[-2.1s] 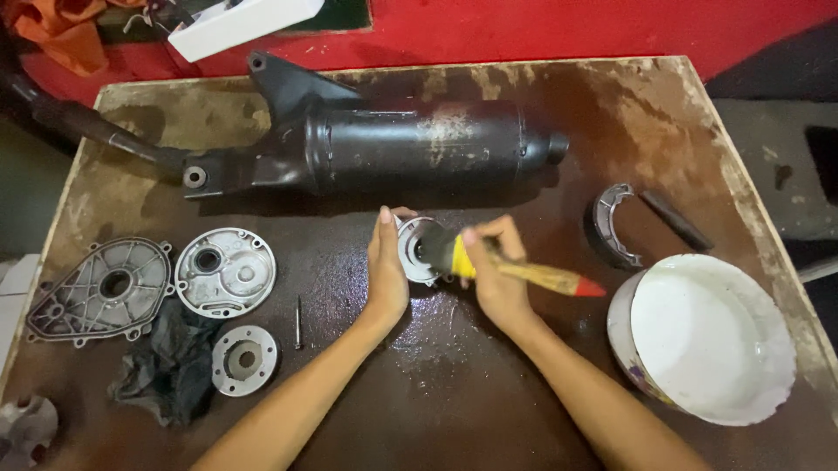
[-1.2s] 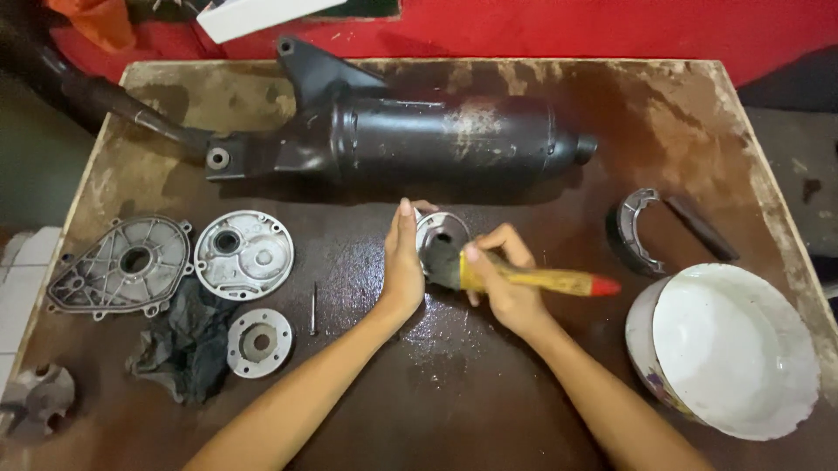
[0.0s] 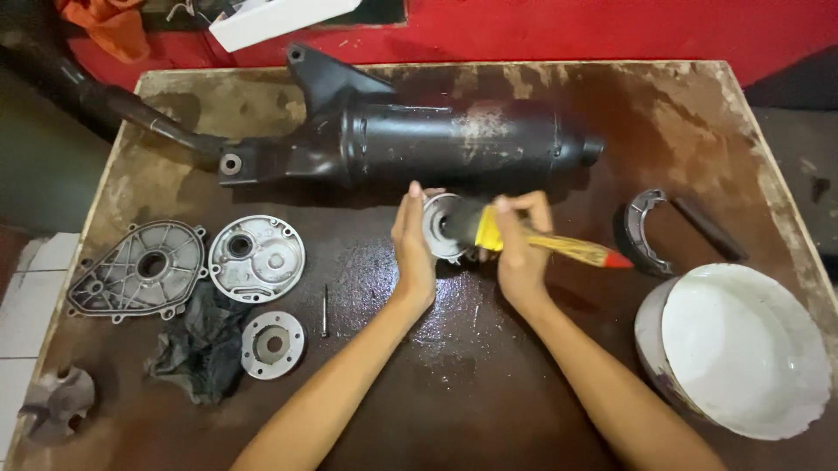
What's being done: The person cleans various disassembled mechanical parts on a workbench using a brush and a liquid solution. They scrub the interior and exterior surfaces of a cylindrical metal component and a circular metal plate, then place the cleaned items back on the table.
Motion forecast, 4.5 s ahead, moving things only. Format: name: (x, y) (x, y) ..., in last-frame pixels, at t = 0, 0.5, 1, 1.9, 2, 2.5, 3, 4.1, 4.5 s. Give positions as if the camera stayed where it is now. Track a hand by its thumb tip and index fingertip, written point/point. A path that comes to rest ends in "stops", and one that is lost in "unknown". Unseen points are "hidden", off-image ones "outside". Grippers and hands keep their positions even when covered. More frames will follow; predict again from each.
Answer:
cylindrical silver metal component: (448, 228) (448, 228) (445, 234) (443, 226) (443, 225) (438, 228) (431, 217) (445, 221) (446, 227)
yellow paintbrush with red tip: (534, 238) (520, 250) (528, 257) (550, 243) (540, 251) (532, 261) (646, 347) (512, 263) (528, 244)
left hand: (408, 189)/(440, 194) (416, 188)/(447, 196) (418, 194)/(446, 202) (399, 191)/(433, 194) (399, 190)/(433, 193) (396, 192)/(430, 195) (387, 178)/(417, 183) (409, 189)/(442, 196) (413, 191)/(446, 198)
right hand: (500, 204)/(507, 212) (475, 221)/(483, 226) (484, 228)/(492, 229) (505, 212)/(512, 217) (492, 222)/(501, 227) (480, 237)/(489, 241) (550, 279)/(576, 282) (461, 216)/(470, 224) (471, 217)/(476, 219)

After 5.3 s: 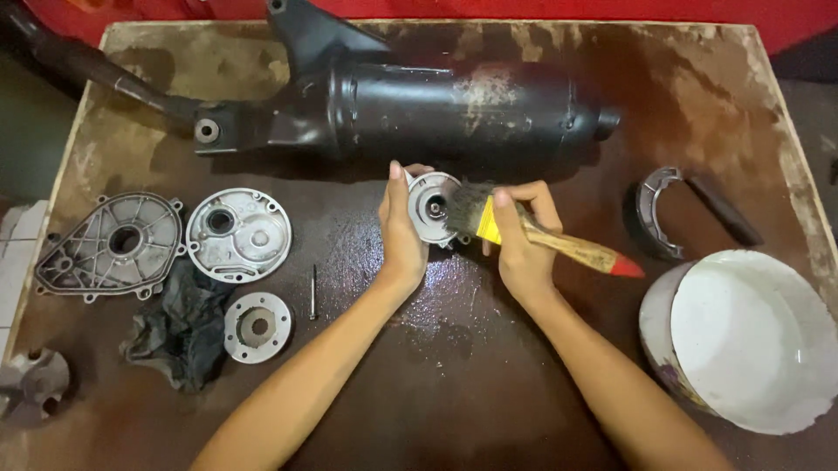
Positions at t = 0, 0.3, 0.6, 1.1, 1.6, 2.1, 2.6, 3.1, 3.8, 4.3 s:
cylindrical silver metal component: (435, 208) (436, 207) (436, 210) (439, 211) (446, 213) (440, 197) (431, 201) (441, 210) (448, 193) (446, 196)
yellow paintbrush with red tip: (540, 235) (540, 241) (540, 249) (540, 253) (531, 249) (540, 243) (536, 266) (545, 258) (539, 244) (553, 228)
left hand: (391, 170)/(430, 172) (391, 168)/(427, 172) (392, 170)/(429, 175) (395, 170)/(431, 176) (410, 171)/(444, 179) (400, 171)/(446, 165) (388, 174)/(413, 164) (415, 170)/(429, 182) (402, 169)/(451, 176) (408, 174)/(437, 150)
right hand: (495, 205)/(497, 212) (507, 199)/(507, 203) (497, 201)/(499, 209) (495, 204)/(501, 209) (498, 199)/(501, 201) (502, 205)/(501, 208) (504, 215)/(510, 214) (525, 198)/(531, 197) (497, 208)/(499, 206) (508, 197)/(509, 202)

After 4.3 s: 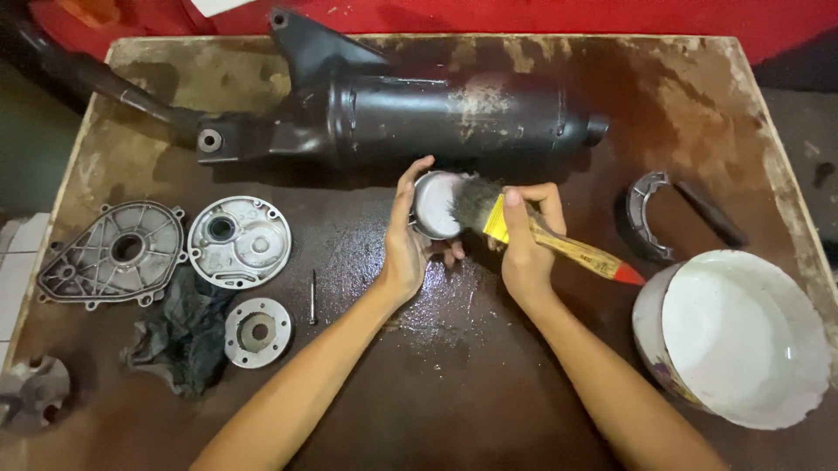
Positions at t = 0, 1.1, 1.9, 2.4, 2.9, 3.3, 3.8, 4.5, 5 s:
cylindrical silver metal component: (441, 205) (430, 219) (440, 222) (432, 220) stops
yellow paintbrush with red tip: (545, 237) (532, 249) (528, 243) (530, 241) (525, 250) (533, 247) (533, 243) (517, 273) (509, 272)
left hand: (404, 184)/(432, 161) (398, 181)/(438, 184) (419, 188)/(454, 192) (402, 184)/(440, 184) (391, 186)/(430, 181) (401, 184)/(439, 185) (400, 184)/(438, 184) (398, 186)/(438, 188) (399, 185)/(432, 183)
right hand: (501, 207)/(502, 212) (500, 206)/(501, 209) (491, 207)/(489, 207) (478, 214)/(479, 218) (468, 230)/(468, 237) (499, 206)/(498, 208) (484, 212)/(487, 214) (471, 232)/(483, 228) (475, 217)/(491, 211)

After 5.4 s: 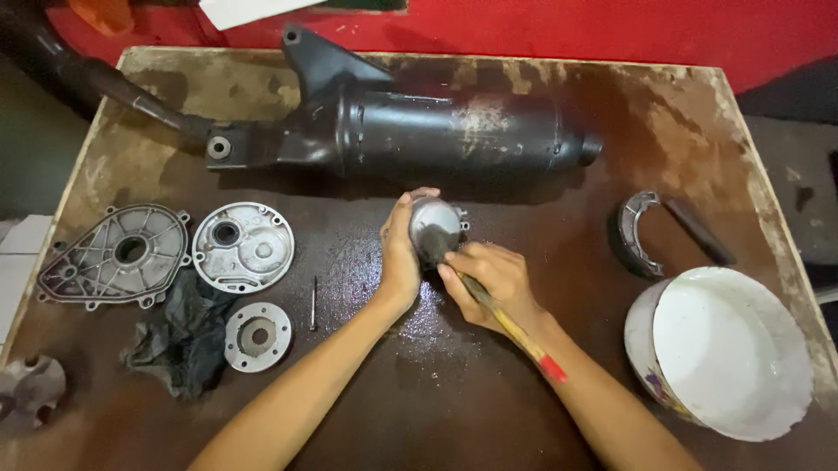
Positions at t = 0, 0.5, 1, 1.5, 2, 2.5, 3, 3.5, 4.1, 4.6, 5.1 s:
yellow paintbrush with red tip: (492, 306) (502, 292) (517, 266) (527, 252) (525, 265) (521, 263) (527, 251) (527, 251) (528, 247) (518, 257) (512, 267)
right hand: (447, 260)/(457, 256) (456, 245)/(467, 236) (477, 223)/(487, 222) (472, 227)/(478, 231) (474, 238)/(481, 240) (481, 223)/(487, 224) (487, 216)/(497, 213) (470, 231)/(477, 232) (484, 219)/(487, 219) (457, 242)/(461, 243) (461, 242)/(470, 242)

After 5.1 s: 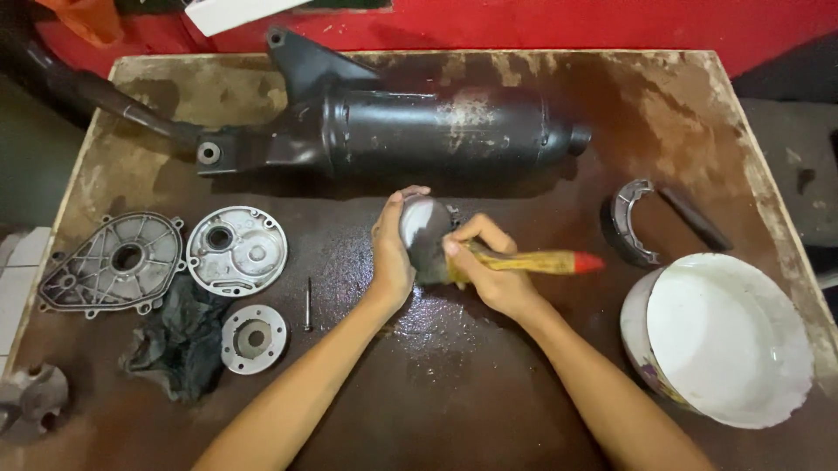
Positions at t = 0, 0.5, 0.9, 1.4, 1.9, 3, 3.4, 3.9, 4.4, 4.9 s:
yellow paintbrush with red tip: (505, 262) (521, 256) (511, 250) (510, 258) (522, 247) (524, 241) (514, 256) (528, 244) (521, 247) (516, 254)
right hand: (454, 239)/(463, 238) (484, 212)/(487, 215) (458, 235)/(463, 239) (467, 225)/(473, 226) (484, 206)/(487, 208) (479, 209)/(481, 215) (474, 219)/(480, 221) (489, 207)/(489, 209) (463, 226)/(468, 231) (463, 230)/(467, 236)

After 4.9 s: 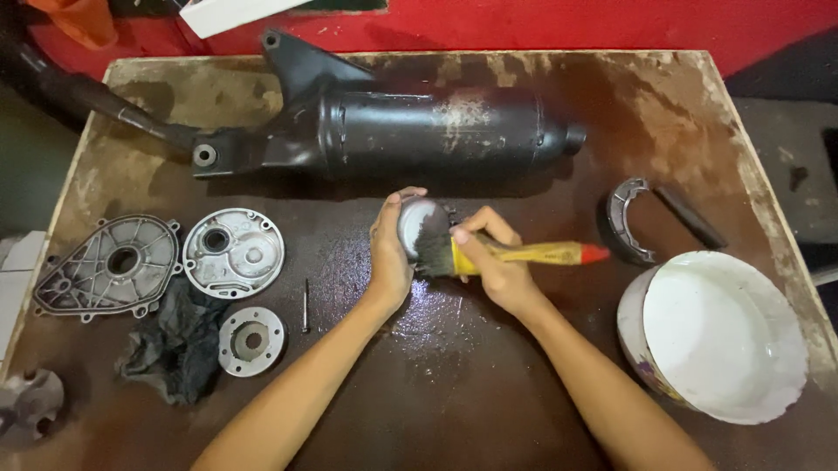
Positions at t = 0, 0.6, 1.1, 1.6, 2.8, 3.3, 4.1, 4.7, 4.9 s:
right hand: (459, 231)/(462, 237) (448, 236)/(451, 235) (460, 228)/(466, 228) (477, 211)/(482, 210) (463, 228)/(473, 223) (480, 208)/(483, 208) (461, 219)/(460, 225) (472, 213)/(471, 219) (448, 236)/(452, 243)

